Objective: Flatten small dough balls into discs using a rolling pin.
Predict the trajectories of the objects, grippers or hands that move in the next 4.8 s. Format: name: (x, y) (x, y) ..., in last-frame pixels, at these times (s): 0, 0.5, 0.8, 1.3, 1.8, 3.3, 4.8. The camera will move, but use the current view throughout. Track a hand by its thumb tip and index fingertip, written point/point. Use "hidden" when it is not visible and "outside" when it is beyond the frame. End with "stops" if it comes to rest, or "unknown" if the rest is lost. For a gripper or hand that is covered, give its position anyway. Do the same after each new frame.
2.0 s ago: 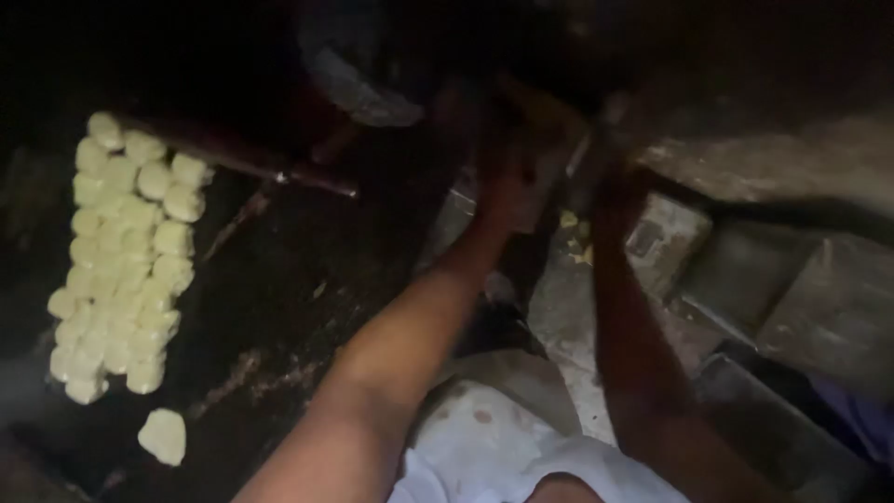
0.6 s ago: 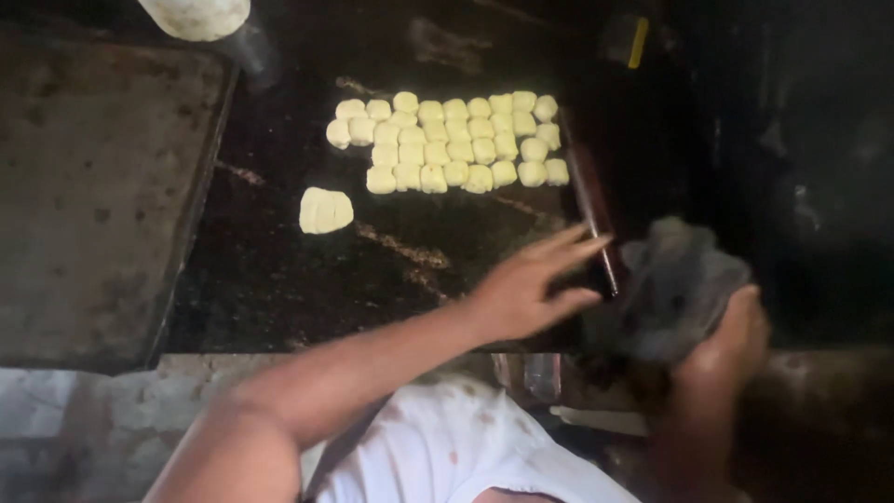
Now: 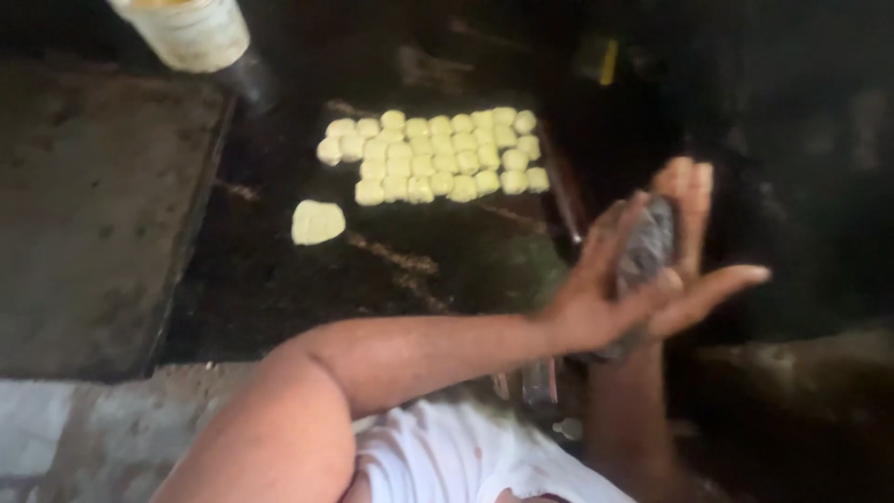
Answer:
dark wooden rolling pin: (563, 189) (563, 189) (563, 189) (563, 189) (563, 189) (150, 324) (176, 227)
dark grey cloth: (645, 258) (537, 173) (507, 241) (523, 226) hidden hidden hidden
flattened dough piece: (317, 222) (317, 222) (317, 222) (317, 222) (317, 222) (428, 214) (251, 220)
pale dough ball: (330, 149) (330, 149) (330, 149) (330, 149) (330, 149) hidden (551, 212)
left hand: (681, 295)/(641, 190) (555, 200)/(550, 184) (515, 250)/(515, 238) (495, 262)/(507, 257) (279, 331)/(260, 293) (155, 356)/(113, 365) (210, 263)/(170, 259)
right hand: (706, 277)/(732, 217) (528, 280)/(531, 248) (477, 309)/(484, 286) (562, 203)/(553, 207) (617, 254)/(641, 232) (465, 198)/(470, 181) (555, 224)/(548, 193)

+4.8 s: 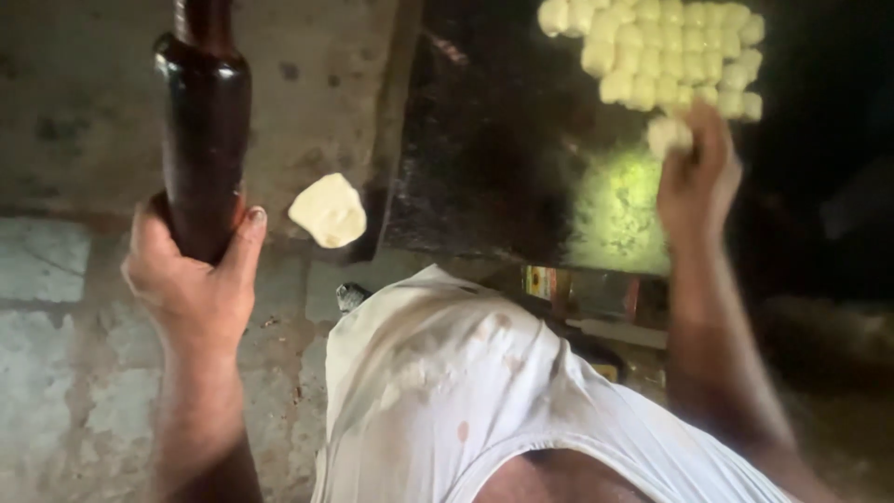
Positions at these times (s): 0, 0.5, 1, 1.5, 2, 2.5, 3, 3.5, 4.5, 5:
dark wooden rolling pin: (204, 147) (445, 112) (515, 154) (494, 250) (167, 216) (123, 296) (201, 142) (314, 101) (498, 188) (350, 256)
pale dough ball: (668, 136) (576, 192) (545, 193) (542, 195) (418, 209) (241, 162) stops
pale dough ball: hidden hidden hidden hidden hidden hidden outside (547, 161) (540, 162) (496, 181)
left hand: (257, 211)/(208, 206) (431, 158)/(393, 113) (515, 136)/(486, 94) (456, 264)/(478, 209) (184, 272)/(101, 256) (119, 348)/(34, 341) (195, 218)/(116, 186) (315, 166)/(254, 117) (471, 217)/(486, 163) (290, 305)/(255, 250)
right hand: (669, 152)/(673, 111) (530, 245)/(554, 184) (651, 129)/(653, 117) (567, 190)/(569, 166) (471, 177)/(462, 154) (407, 163)/(381, 146) (575, 5)/outside (512, 213)/(544, 150) (603, 181)/(593, 169) (514, 174)/(514, 157)

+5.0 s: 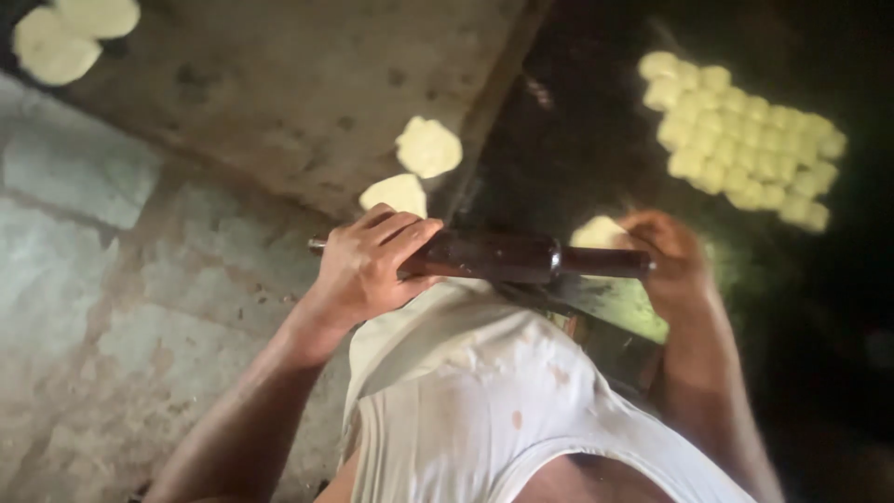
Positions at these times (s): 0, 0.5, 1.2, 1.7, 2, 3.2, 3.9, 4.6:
dark wooden rolling pin: (478, 256) (363, 257) (359, 178) (533, 134) (600, 209) (458, 257) (327, 221) (473, 145)
pale dough ball: (601, 235) (461, 113) (473, 108) stops
pale dough ball: (661, 94) (661, 94) (702, 110) (668, 265) (639, 259) (622, 255) (504, 56) (504, 56)
left hand: (434, 278)/(436, 225) (337, 290)/(310, 244) (356, 228)/(310, 189) (497, 182)/(486, 133) (570, 218)/(576, 173) (416, 288)/(420, 231) (309, 263)/(274, 214) (449, 194)/(422, 148)
right hand: (616, 234)/(621, 221) (482, 126)/(467, 116) (720, 127)/(714, 108) (646, 291)/(687, 254) (636, 291)/(650, 254) (623, 246)/(624, 219) (635, 61)/(632, 14) (663, 281)/(686, 244)

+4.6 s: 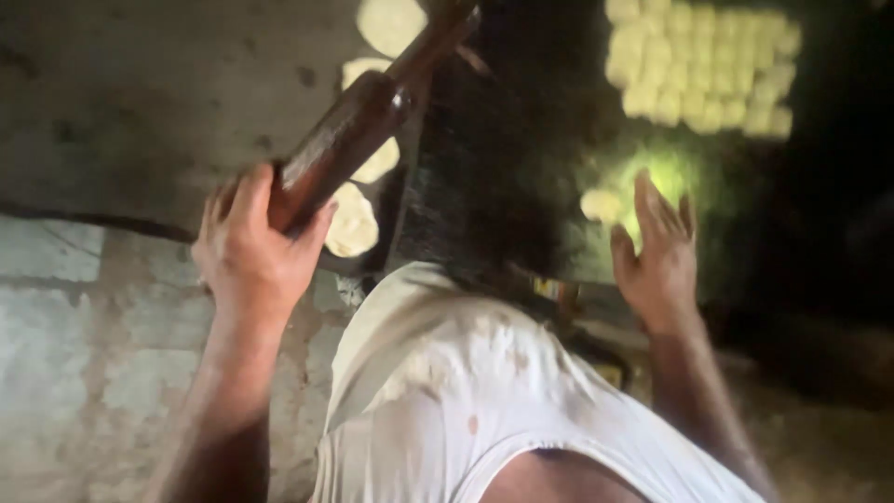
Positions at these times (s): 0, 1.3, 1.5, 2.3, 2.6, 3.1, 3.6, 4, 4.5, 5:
dark wooden rolling pin: (335, 149) (499, 268) (358, 231) (101, 341) (129, 294) (289, 153) (473, 135) (525, 171) (493, 253) (188, 207)
pale dough ball: (601, 205) (570, 205) (535, 206) (175, 296) (196, 227) stops
pale dough ball: (591, 23) (591, 23) (591, 23) (591, 23) (591, 23) (691, 152) (551, 205) (536, 205) (546, 216) (453, 240)
left hand: (328, 206)/(274, 169) (446, 276)/(474, 225) (332, 278)/(299, 234) (140, 379)/(70, 382) (161, 344)/(91, 337) (289, 216)/(225, 182) (445, 175)/(426, 121) (503, 157)/(479, 121) (443, 265)/(470, 211) (197, 266)/(119, 249)
right hand: (597, 234)/(613, 190) (589, 194)/(594, 179) (558, 179)/(557, 168) (278, 256)/(254, 254) (410, 176)/(396, 160) (693, 162)/(692, 130) (524, 266)/(548, 204) (642, 157)/(642, 154) (568, 202)/(576, 181) (510, 215)/(504, 200)

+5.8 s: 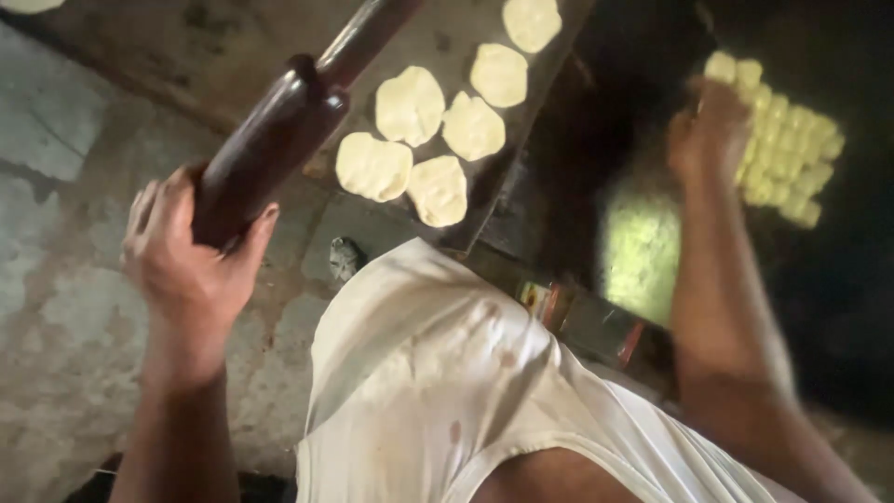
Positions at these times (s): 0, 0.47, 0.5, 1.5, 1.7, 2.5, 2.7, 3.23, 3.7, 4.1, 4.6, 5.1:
dark wooden rolling pin: (265, 151) (454, 83) (465, 82) (573, 173) (562, 200) (363, 253) (311, 269) (312, 210) (362, 147) (504, 99) (577, 148) (542, 218)
pale dough ball: hidden (647, 208) (631, 209) (601, 189) (601, 189) (349, 38) (322, 68) (390, 18) stops
pale dough ball: hidden hidden hidden hidden hidden hidden hidden hidden (712, 138) (599, 203) (583, 186) (583, 193)
left hand: (265, 209)/(203, 177) (422, 147)/(390, 98) (430, 145)/(402, 94) (563, 166)/(560, 118) (526, 212)/(554, 164) (312, 297)/(277, 243) (277, 315)/(233, 267) (285, 265)/(234, 221) (344, 209)/(300, 165) (458, 143)/(449, 83) (565, 138)/(546, 104) (499, 222)/(537, 181)
right hand: (680, 119)/(685, 88) (651, 224)/(670, 186) (644, 228)/(664, 186) (670, 193)/(671, 183) (637, 224)/(639, 210) (400, 59)/(395, 45) (393, 93)/(366, 76) (543, 55)/(541, 22) (713, 158)/(718, 120) (563, 246)/(600, 192) (670, 163)/(670, 157) (605, 199)/(614, 176)

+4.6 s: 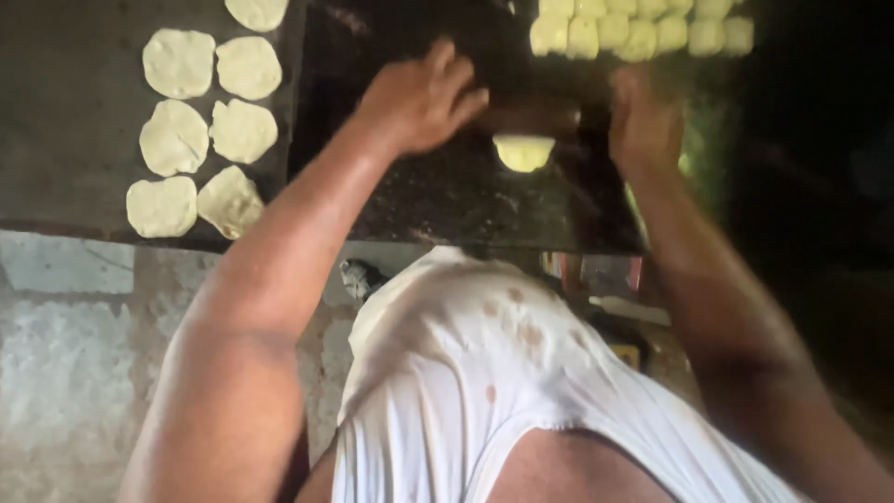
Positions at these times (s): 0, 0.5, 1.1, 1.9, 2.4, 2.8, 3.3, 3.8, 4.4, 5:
dark wooden rolling pin: (510, 115) (480, 197) (256, 250) (244, 211) (381, 119) (476, 167) (503, 192) (370, 252) (190, 332) (209, 230)
pale dough ball: (522, 151) (519, 159) (297, 135) (206, 2) stops
pale dough ball: (549, 36) (549, 36) (597, 49) (635, 59) (597, 179) (533, 192) (531, 160) (515, 196) (41, 240) (115, 148)
left hand: (481, 111)/(459, 84) (442, 213)/(462, 163) (239, 298)/(181, 255) (225, 258)/(164, 229) (346, 179)/(301, 124) (443, 198)/(434, 141) (465, 200)/(470, 139) (325, 286)/(322, 223) (196, 379)/(136, 343) (197, 282)/(137, 243)
right hand: (622, 94)/(622, 88) (560, 157)/(559, 130) (363, 86)/(350, 75) (639, 74)/(629, 47) (588, 205)/(595, 161) (561, 222)/(565, 191) (617, 190)/(612, 179) (540, 186)/(550, 172) (132, 216)/(107, 221) (601, 22)/outside

